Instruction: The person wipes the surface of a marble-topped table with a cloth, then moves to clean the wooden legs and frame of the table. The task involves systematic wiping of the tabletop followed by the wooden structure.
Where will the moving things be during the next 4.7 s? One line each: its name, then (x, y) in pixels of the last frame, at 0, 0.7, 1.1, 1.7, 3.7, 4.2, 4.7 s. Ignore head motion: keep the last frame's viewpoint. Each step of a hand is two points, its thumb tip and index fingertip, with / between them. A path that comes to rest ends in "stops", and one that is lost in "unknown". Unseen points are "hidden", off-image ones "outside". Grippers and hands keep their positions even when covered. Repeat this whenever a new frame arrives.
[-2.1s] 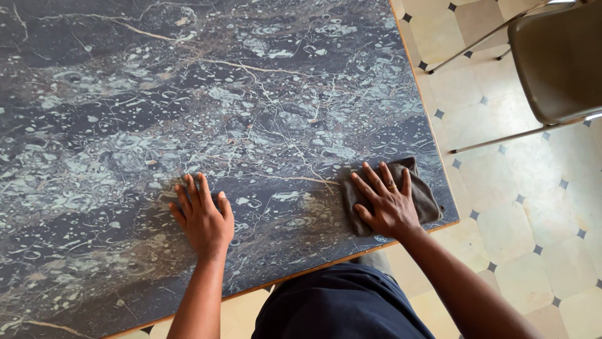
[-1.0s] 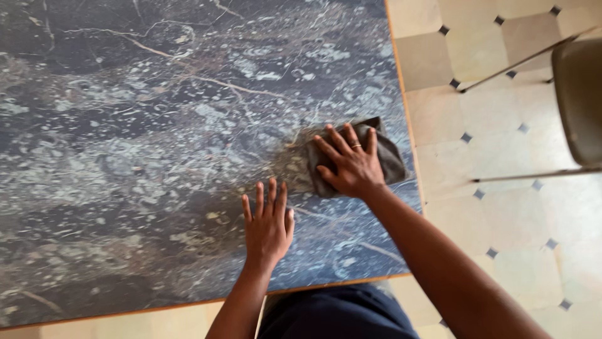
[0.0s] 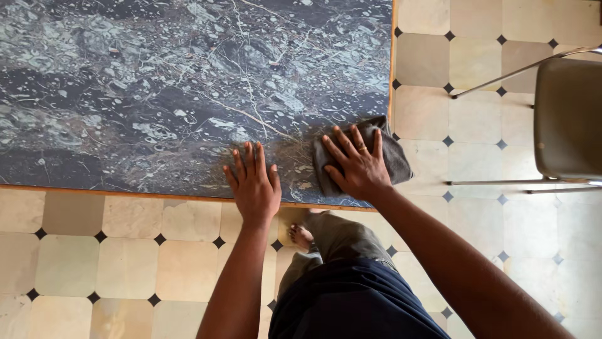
dark grey cloth: (361, 156) (367, 157) (370, 104) (369, 27) hidden (333, 25) (381, 22)
left hand: (272, 166)/(257, 144) (305, 171)/(284, 151) (309, 159)/(286, 146) (310, 155)/(289, 141) unknown
right hand: (327, 167)/(326, 136) (341, 176)/(330, 145) (354, 133)/(333, 109) (354, 39)/(338, 19) unknown

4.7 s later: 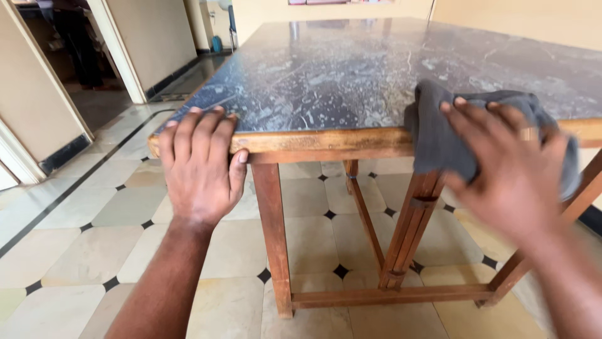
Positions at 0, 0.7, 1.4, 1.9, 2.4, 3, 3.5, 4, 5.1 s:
dark grey cloth: (489, 137) (378, 160) (423, 172) (305, 175) (305, 177) (285, 233) (337, 296) (337, 279) (438, 171)
left hand: (241, 146)/(229, 118) (240, 171)/(219, 131) (247, 186)/(188, 173) (249, 170)/(233, 179) (248, 182)/(234, 173) (255, 237)/(250, 215) (312, 282)/(310, 270) (328, 261)/(329, 245) (287, 184)/(301, 145)
right hand: (434, 185)/(453, 124) (351, 171)/(394, 147) (408, 179)/(422, 150) (299, 189)/(290, 164) (290, 188)/(281, 160) (286, 244)/(267, 230) (343, 252)/(334, 260) (340, 272)/(338, 256) (400, 185)/(404, 144)

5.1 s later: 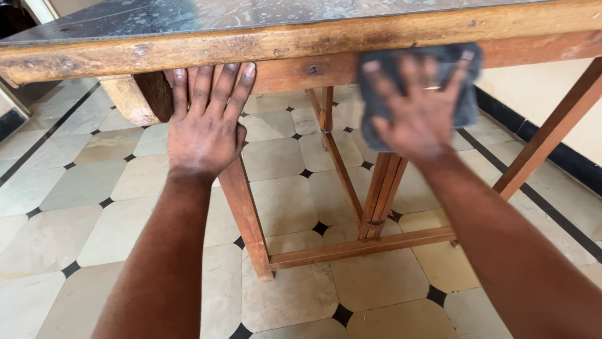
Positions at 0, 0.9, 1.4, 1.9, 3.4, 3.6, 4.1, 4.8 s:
dark grey cloth: (419, 94) (474, 99) (495, 104) (451, 104) (462, 102) (549, 85) (489, 112) (506, 111)
left hand: (238, 125)/(249, 69) (242, 119)/(249, 75) (246, 117)/(248, 77) (287, 123)/(300, 69) (302, 116)/(294, 64) (305, 117)/(298, 64) (316, 118)/(305, 62) (313, 119)/(302, 64)
right hand: (375, 117)/(377, 63) (438, 102)/(461, 46) (473, 99)/(509, 49) (427, 129)/(426, 80) (449, 118)/(444, 72) (528, 90)/(555, 34) (484, 117)/(491, 72) (496, 111)/(515, 65)

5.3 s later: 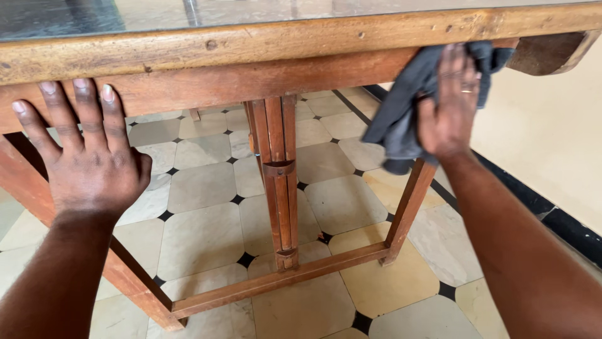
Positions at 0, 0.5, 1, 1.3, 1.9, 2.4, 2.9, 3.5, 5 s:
dark grey cloth: (433, 99) (420, 102) (436, 97) (399, 109) (429, 100) (423, 101) (357, 122) (323, 120) (327, 123)
left hand: (129, 149)/(104, 90) (130, 148)/(105, 89) (136, 148)/(110, 88) (140, 152)/(109, 91) (146, 153)/(107, 89) (142, 154)/(106, 89) (142, 154)/(111, 90) (126, 154)/(110, 89) (17, 160)/outside
right hand: (428, 93)/(456, 45) (419, 95)/(447, 48) (438, 76)/(468, 40) (394, 107)/(407, 63) (424, 83)/(455, 45) (400, 105)/(421, 50) (348, 132)/(337, 80) (308, 128)/(292, 85) (311, 144)/(288, 101)

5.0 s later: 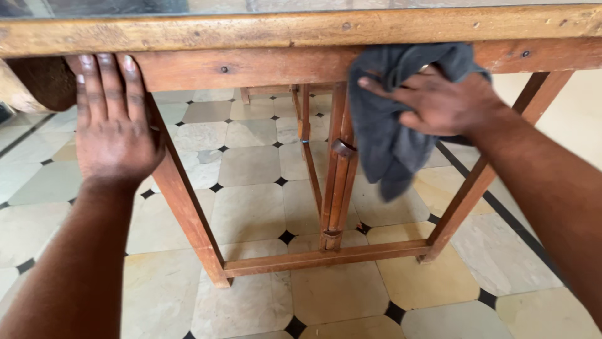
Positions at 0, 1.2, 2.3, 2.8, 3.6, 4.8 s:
dark grey cloth: (406, 108) (363, 103) (382, 109) (349, 110) (339, 107) (353, 118)
left hand: (151, 113)/(120, 53) (148, 106)/(119, 57) (145, 111)/(122, 62) (147, 110)/(123, 59) (146, 113)/(123, 60) (147, 150)/(119, 83)
right hand: (388, 127)/(370, 85) (347, 121)/(325, 86) (372, 132)/(346, 95) (348, 119)/(312, 86) (327, 117)/(295, 78) (336, 130)/(313, 96)

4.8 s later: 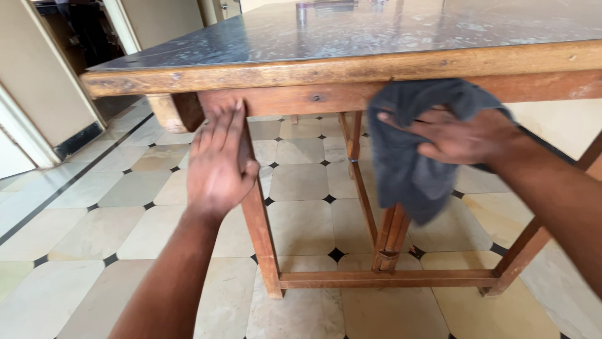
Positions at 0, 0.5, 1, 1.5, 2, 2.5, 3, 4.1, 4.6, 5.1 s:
dark grey cloth: (428, 141) (346, 139) (326, 133) (263, 143) (259, 158) (273, 183) (264, 181) (258, 157) (274, 205) (252, 180)
left hand: (246, 165)/(235, 110) (202, 117)/(172, 151) (203, 119)/(183, 116) (205, 117)/(184, 116) (205, 116)/(184, 115) (204, 112)/(182, 107) (204, 116)/(185, 114) stops
right hand: (410, 153)/(387, 121) (341, 147)/(311, 116) (318, 149)/(293, 119) (259, 166)/(236, 135) (255, 172)/(236, 148) (268, 182)/(254, 169) (271, 198)/(246, 171) (265, 174)/(254, 154) (277, 219)/(267, 199) (256, 186)/(229, 160)

